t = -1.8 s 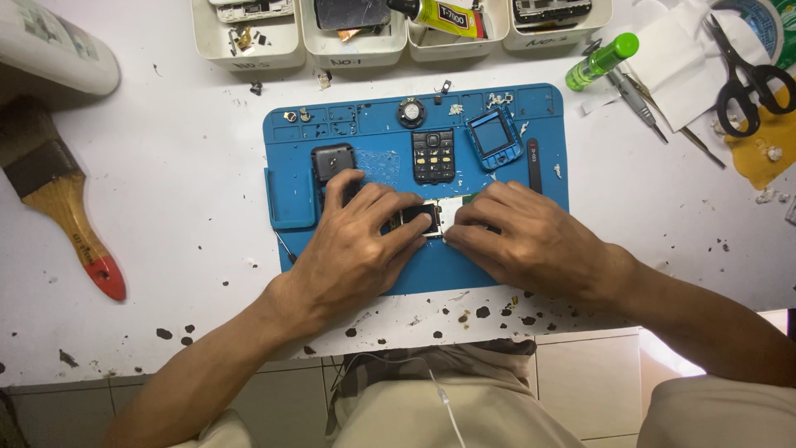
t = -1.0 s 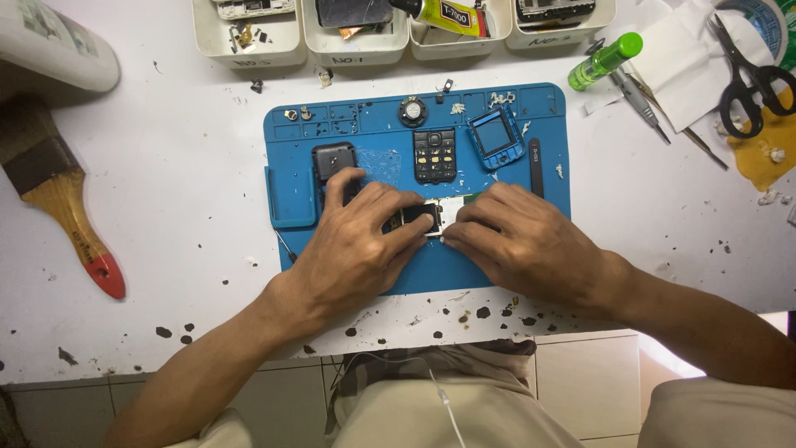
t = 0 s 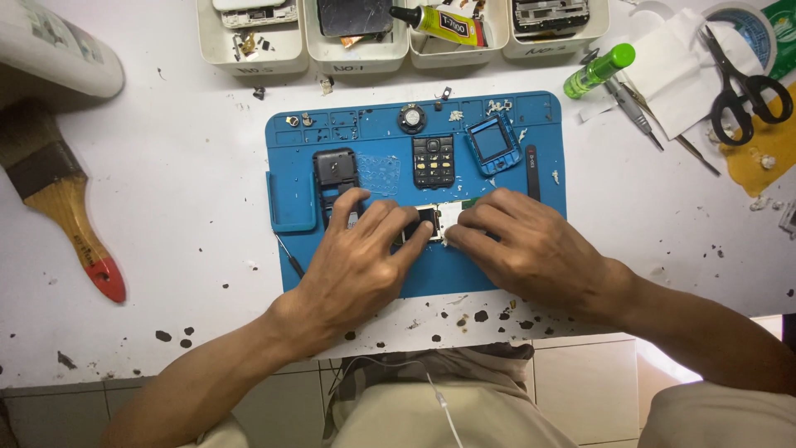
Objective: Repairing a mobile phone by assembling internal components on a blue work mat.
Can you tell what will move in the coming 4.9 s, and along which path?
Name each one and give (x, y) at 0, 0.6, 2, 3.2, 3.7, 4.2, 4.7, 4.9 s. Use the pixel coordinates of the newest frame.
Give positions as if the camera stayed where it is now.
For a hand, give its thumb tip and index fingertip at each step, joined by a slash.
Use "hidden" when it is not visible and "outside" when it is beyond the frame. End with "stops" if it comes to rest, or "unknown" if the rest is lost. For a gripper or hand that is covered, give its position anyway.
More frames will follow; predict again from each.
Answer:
right hand: (457, 246)/(452, 234) (451, 246)/(451, 237) (452, 244)/(457, 242) (442, 238)/(448, 231) (441, 238)/(449, 233) (448, 250)/(451, 240) (444, 246)/(446, 240) (453, 245)/(440, 237)

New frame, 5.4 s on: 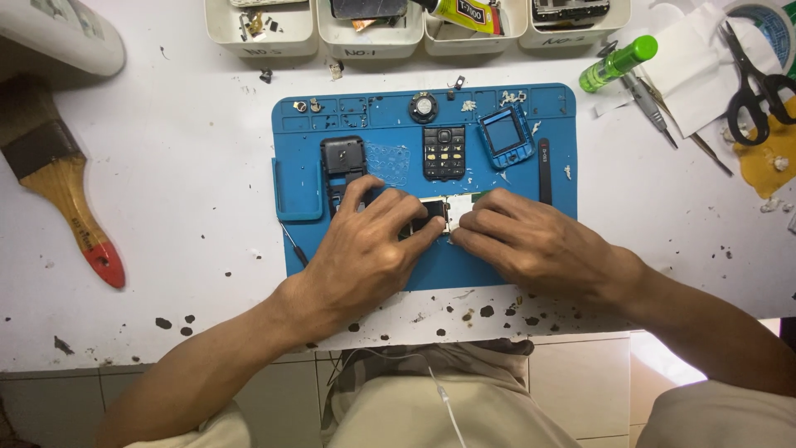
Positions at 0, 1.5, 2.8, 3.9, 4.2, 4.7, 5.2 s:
right hand: (469, 236)/(455, 232) (466, 240)/(452, 234) (471, 238)/(465, 230) (456, 240)/(460, 232) (465, 240)/(455, 229) (466, 238)/(465, 231) (475, 238)/(479, 233)

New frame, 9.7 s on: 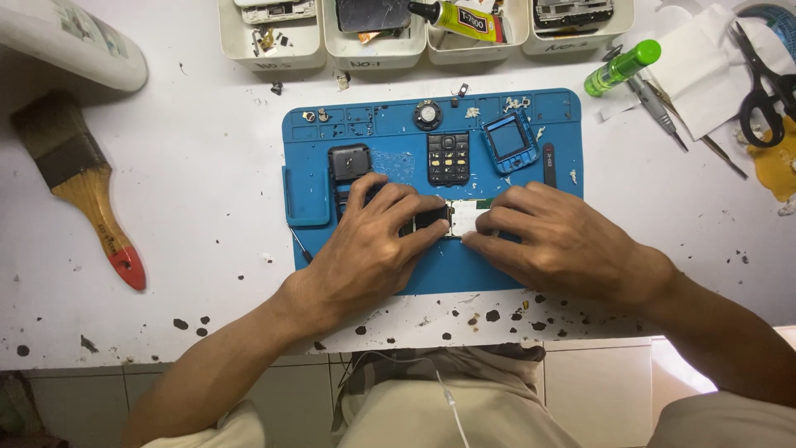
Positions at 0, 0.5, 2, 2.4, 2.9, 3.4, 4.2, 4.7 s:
right hand: (483, 249)/(469, 239) (484, 247)/(468, 239) (483, 252)/(472, 241) (478, 248)/(468, 241) (489, 256)/(485, 241) (502, 253)/(485, 240) (481, 252)/(467, 239) (479, 251)/(476, 241)

